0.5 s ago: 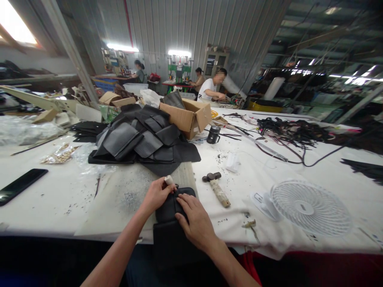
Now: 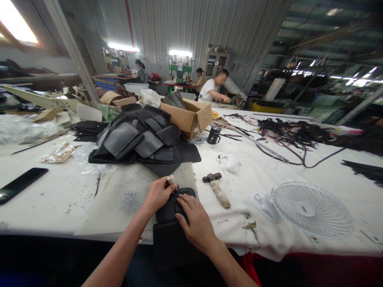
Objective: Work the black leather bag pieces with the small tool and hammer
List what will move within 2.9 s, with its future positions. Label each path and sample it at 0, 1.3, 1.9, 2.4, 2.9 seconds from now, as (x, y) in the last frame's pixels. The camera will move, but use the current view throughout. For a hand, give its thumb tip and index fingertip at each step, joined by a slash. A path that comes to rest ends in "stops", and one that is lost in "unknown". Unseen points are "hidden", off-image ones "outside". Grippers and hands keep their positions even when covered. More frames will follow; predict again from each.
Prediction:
small tape-wrapped punch tool: (172, 182) (174, 189) (174, 192) (175, 189) (168, 185)
ball-peen hammer: (217, 189) (182, 186) (177, 194) (216, 189) (221, 193)
left hand: (175, 185)/(175, 189) (175, 193)/(176, 194) (176, 193)/(177, 194) (175, 193)/(176, 194) (176, 187)/(174, 188)
right hand: (179, 215)/(176, 199) (184, 190)/(182, 187) (184, 197)/(182, 182) (216, 189)/(215, 179) (180, 220)/(176, 206)

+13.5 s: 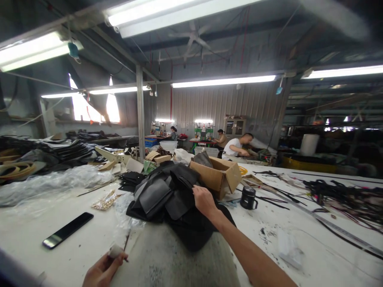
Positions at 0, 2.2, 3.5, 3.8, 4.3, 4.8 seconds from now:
small tape-wrapped punch tool: hidden (115, 255) (116, 255) (117, 256) (120, 253) (204, 273)
black leather bag piece: (191, 190) outside outside outside outside outside
right hand: (193, 198)/(191, 194) outside outside/(210, 283) outside/(206, 283) outside outside

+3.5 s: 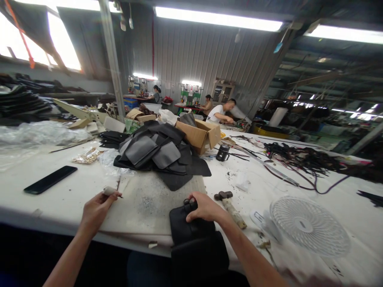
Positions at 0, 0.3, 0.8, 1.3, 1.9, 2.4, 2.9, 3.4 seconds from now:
small tape-wrapped punch tool: (110, 191) (111, 192) (113, 190) (186, 193) stops
left hand: (119, 194)/(119, 194) (119, 194)/(118, 194) (122, 191)/(121, 191) (195, 199)/(192, 200) (190, 199)/(188, 200) stops
right hand: (189, 219)/(189, 201) (188, 213)/(186, 201) (188, 227)/(184, 214) (190, 228)/(188, 214) stops

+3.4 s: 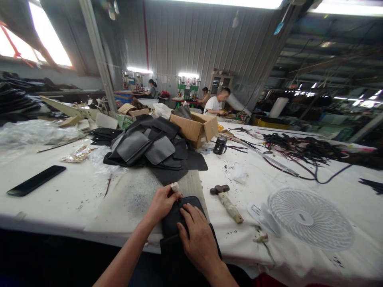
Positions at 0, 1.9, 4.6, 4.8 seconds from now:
small tape-wrapped punch tool: (175, 188) (180, 196) (83, 194) (81, 195)
ball-peen hammer: (227, 203) hidden (218, 195) (218, 195)
left hand: (180, 194)/(181, 197) (180, 200)/(180, 205) (91, 194)/(94, 198) (90, 194)/(92, 199)

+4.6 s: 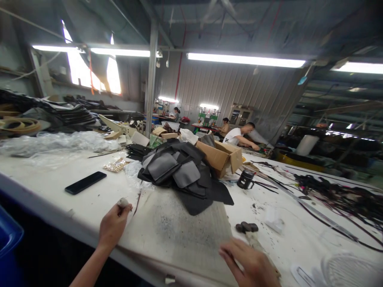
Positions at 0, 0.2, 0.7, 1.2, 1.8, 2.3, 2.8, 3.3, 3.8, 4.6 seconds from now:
small tape-wrapped punch tool: (123, 204) (123, 205) (123, 204) (121, 205) (122, 204) (122, 206) (122, 206) (123, 206) (124, 204) (199, 203)
black leather bag piece: (187, 174) (187, 174) (189, 175) (218, 216) (219, 254) (250, 251) outside (212, 266) (215, 274) (214, 276)
left hand: (130, 206)/(129, 210) (130, 206)/(129, 211) (129, 205)/(129, 211) (128, 206)/(127, 212) (129, 206)/(127, 212) (128, 207)/(127, 212) (130, 207)/(128, 212) (131, 206)/(127, 211) (132, 206)/(127, 210) (206, 211)/(200, 208)

